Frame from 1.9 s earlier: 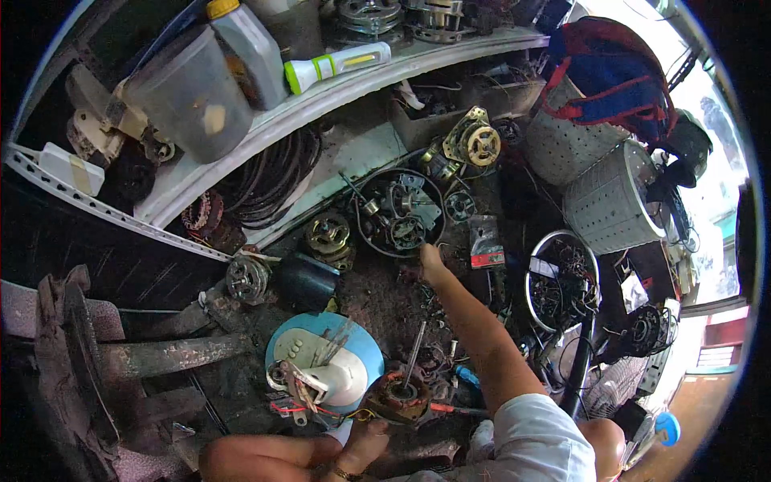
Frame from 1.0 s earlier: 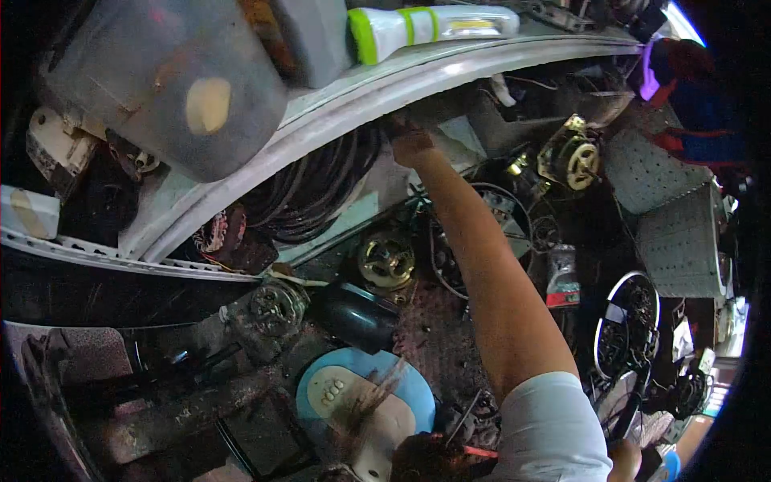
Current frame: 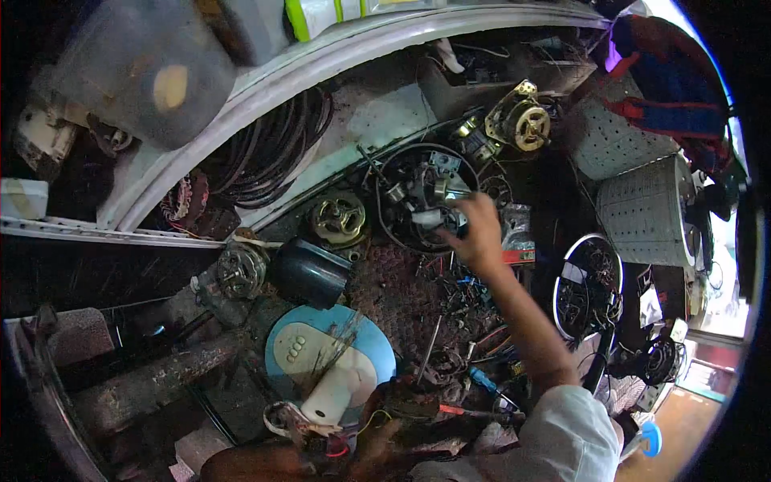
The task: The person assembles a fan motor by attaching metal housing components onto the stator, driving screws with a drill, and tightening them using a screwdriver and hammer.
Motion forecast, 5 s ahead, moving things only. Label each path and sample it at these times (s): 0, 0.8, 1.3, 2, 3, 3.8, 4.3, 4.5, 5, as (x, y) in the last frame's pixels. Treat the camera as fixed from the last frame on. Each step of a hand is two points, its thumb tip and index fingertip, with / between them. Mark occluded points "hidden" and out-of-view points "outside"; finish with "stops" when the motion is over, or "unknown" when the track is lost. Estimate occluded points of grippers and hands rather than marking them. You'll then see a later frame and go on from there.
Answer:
black bowl of metal parts: (422, 193) (427, 197) (449, 210) (388, 123) stops
fan motor stator with shaft: (407, 405) (425, 432) (450, 442) (435, 449) outside outside outside outside (416, 481)
flat black case: (516, 292) (516, 292) (516, 292) (516, 292) (562, 436) (555, 459) (529, 461) (529, 465) (564, 444)
small white ring: (426, 218) (416, 231) (454, 241) hidden hidden hidden hidden hidden hidden
left hand: (382, 408)/(391, 393) (380, 419)/(391, 397) (358, 419)/(375, 396) (375, 451)/(403, 419) outside/(406, 464) outside/(416, 469) outside/(420, 469) outside/(421, 471) (392, 479)/(413, 463)
right hand: (452, 226)/(460, 203) (439, 239)/(430, 238) (477, 244)/(465, 243) (494, 226)/(503, 206) (557, 428)/(573, 403) (554, 454)/(583, 422) (520, 460)/(546, 426) (527, 461)/(555, 428) (559, 437)/(575, 415)

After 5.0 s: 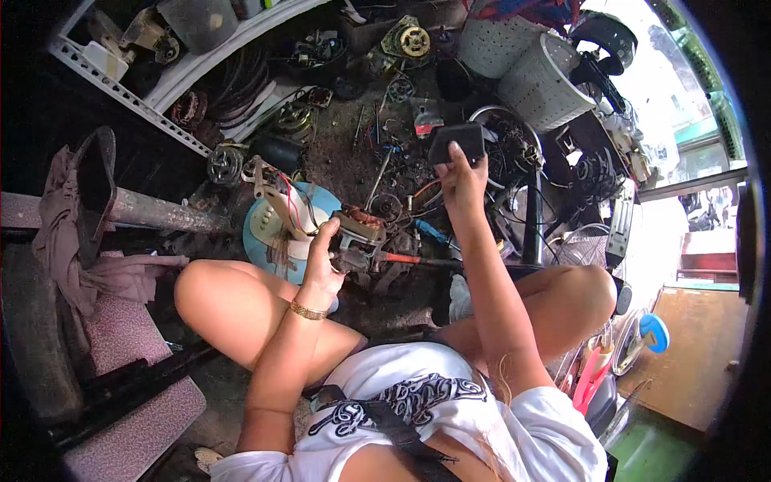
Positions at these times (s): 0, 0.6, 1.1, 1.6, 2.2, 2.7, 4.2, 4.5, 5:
fan motor stator with shaft: (358, 235) (339, 231) (338, 230) (338, 228) (339, 231) (340, 230) (353, 228) (356, 234) (362, 236)
metal motor housing cover: (385, 207) (385, 207) (385, 207) (385, 207) (385, 207) (385, 207) (393, 200) (398, 134) (394, 136)
flat black case: (457, 143) (425, 203) (414, 203) (412, 203) (412, 201) (414, 204) hidden hidden hidden
left hand: (331, 219)/(350, 214) (310, 223)/(328, 216) (308, 220)/(326, 215) (309, 219)/(331, 212) (308, 222)/(326, 216) (310, 221)/(328, 214) (324, 223)/(343, 214) (332, 224)/(352, 212) (335, 224)/(356, 219)
right hand: (451, 144)/(465, 139) (413, 204)/(435, 202) (406, 205)/(429, 202) (404, 206)/(428, 201) (402, 204)/(427, 200) (407, 207)/(430, 202) (396, 196)/(402, 182) (415, 142)/(410, 122) (408, 155)/(411, 120)

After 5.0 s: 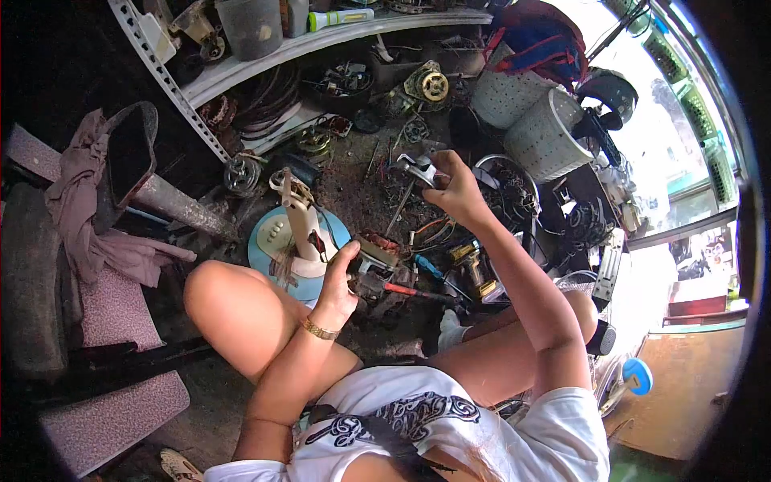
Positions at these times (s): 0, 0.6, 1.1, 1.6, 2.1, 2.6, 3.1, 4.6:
fan motor stator with shaft: (376, 257) (382, 257) (385, 262) (377, 267) (383, 263) (365, 246) (361, 235) (365, 241)
metal motor housing cover: (417, 171) (421, 192) (405, 223) (394, 243) (393, 243) (367, 229) (362, 216) (366, 223)
red-handled claw hammer: (404, 290) (404, 290) (404, 290) (404, 290) (404, 290) (397, 284) (422, 254) (431, 206)
left hand: (354, 242)/(372, 241) (357, 248)/(376, 241) (356, 249)/(380, 237) (362, 253)/(382, 236) (357, 248)/(377, 237) (331, 222)/(365, 225) (327, 213)/(362, 213) (336, 220)/(366, 219)
right hand: (425, 189)/(431, 159) (444, 183)/(441, 167) (423, 213)/(423, 174) (391, 262)/(397, 212) (387, 260)/(389, 218) (396, 263)/(400, 256) (417, 249)/(419, 249) (440, 200)/(436, 200)

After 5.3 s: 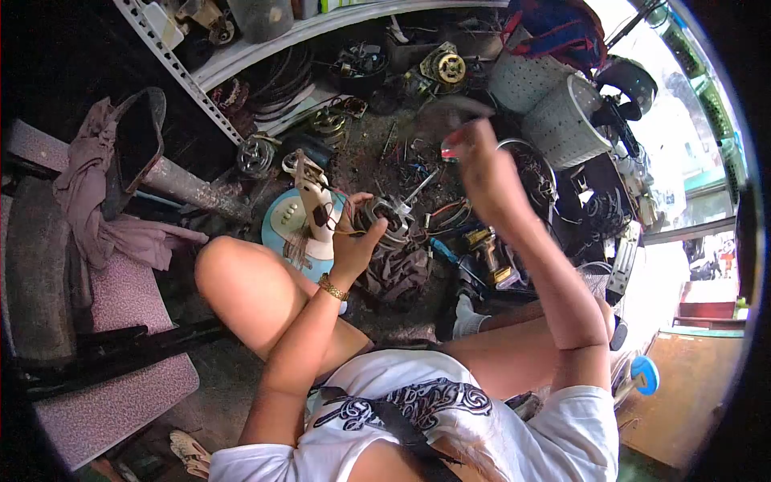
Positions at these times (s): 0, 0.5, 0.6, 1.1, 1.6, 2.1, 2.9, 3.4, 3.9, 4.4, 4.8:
fan motor stator with shaft: (379, 222) (380, 228) (379, 228) (379, 224) (386, 243) (382, 249) (381, 243) (377, 238) (365, 234) (379, 227) (375, 224)
metal motor housing cover: (393, 216) (392, 222) (391, 221) (383, 204) (396, 231) (393, 238) (393, 233) (385, 223) (368, 218) (394, 222) (388, 217)
red-handled claw hammer: (458, 142) (432, 183) (433, 186) (430, 246) (413, 270) stops
left hand: (385, 221)/(375, 198) (382, 229)/(372, 200) (376, 226)/(366, 200) (353, 198)/(383, 208) (364, 215)/(377, 223) (364, 222)/(380, 222) (368, 226)/(376, 216) (353, 213)/(371, 214) (359, 226)/(367, 220) (372, 222)/(366, 200) (373, 224)/(367, 197)
right hand: (457, 165)/(455, 152) (441, 170)/(438, 167) (441, 182)/(436, 183) (428, 245)/(431, 243) (437, 184)/(434, 176) (434, 197)/(438, 192) (428, 202)/(426, 189) (488, 167)/(495, 169) (496, 279)/(512, 272) (396, 201)/(399, 184) (404, 184)/(408, 182)

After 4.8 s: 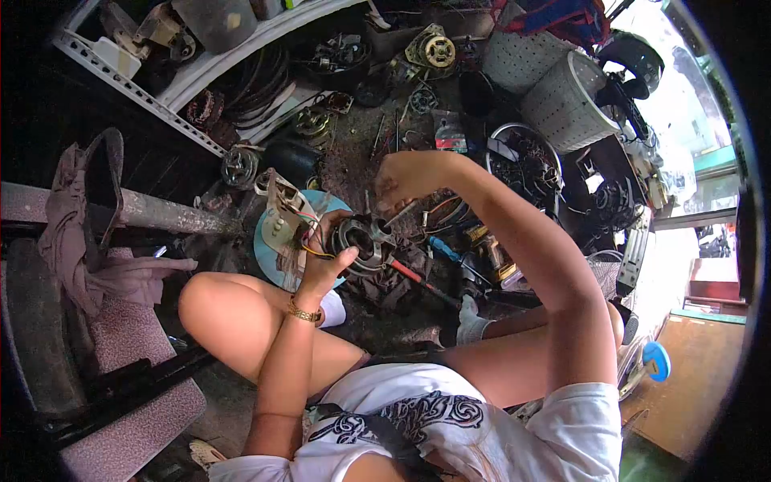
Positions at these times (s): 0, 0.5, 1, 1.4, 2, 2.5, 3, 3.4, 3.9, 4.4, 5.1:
fan motor stator with shaft: (357, 246) (359, 244) (354, 248) (347, 244) (343, 237) (350, 240) (347, 244) (349, 255) (341, 239) (367, 273) (351, 284)
metal motor housing cover: (371, 237) (367, 231) (360, 235) (351, 225) (344, 221) (355, 223) (360, 238) (363, 248) (342, 218) (378, 260) (368, 272)
red-handled claw hammer: (408, 274) (408, 274) (408, 274) (400, 263) (421, 203) (416, 209) (403, 202) (416, 183) (424, 252) (397, 290) (397, 290)
left hand: (354, 248)/(347, 216) (338, 235)/(343, 219) (332, 244)/(341, 217) (316, 230)/(337, 219) (314, 222)/(348, 219) (328, 227)/(333, 218) (354, 250)/(332, 223) (353, 259)/(338, 229) (316, 221)/(338, 221) (351, 249)/(367, 243) (338, 263)/(360, 245)
right hand: (387, 197)/(393, 192) (461, 107)/(459, 110) (475, 200)/(473, 185) (407, 276)/(413, 259) (430, 212)/(434, 216) (431, 219)/(436, 215) (414, 220)/(420, 212) (429, 189)/(430, 185) (421, 261)/(422, 256) (417, 226)/(411, 209) (408, 261)/(417, 243)

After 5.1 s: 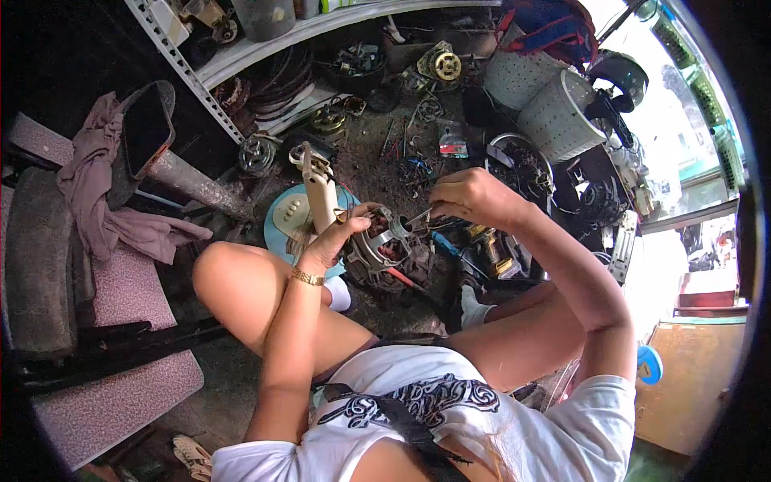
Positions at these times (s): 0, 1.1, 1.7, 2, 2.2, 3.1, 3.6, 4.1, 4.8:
fan motor stator with shaft: (378, 239) (380, 236) (382, 238) (386, 237) (392, 235) (391, 209) (392, 197) (405, 175) (447, 138)
metal motor housing cover: (392, 233) (392, 229) (391, 233) (393, 234) (396, 232) (395, 193) (394, 185) (408, 162) (452, 126)
blue and white fan base: (307, 225) (307, 225) (307, 225) (307, 225) (307, 225) (307, 225) (307, 225) (317, 230) (239, 200)
left hand: (368, 219)/(384, 211) (372, 224)/(382, 210) (369, 227)/(382, 212) (371, 230)/(384, 212) (373, 230)/(386, 210) (386, 199)/(376, 192) (394, 203)/(396, 201) (342, 227)/(316, 207) (362, 148)/(341, 89)
right hand: (433, 213)/(439, 201) (436, 206)/(440, 198) (433, 213)/(443, 202) (436, 215)/(445, 206) (439, 217)/(443, 209) (385, 247)/(411, 178) (386, 206)/(399, 176) (401, 186)/(414, 160) (443, 150)/(455, 121)

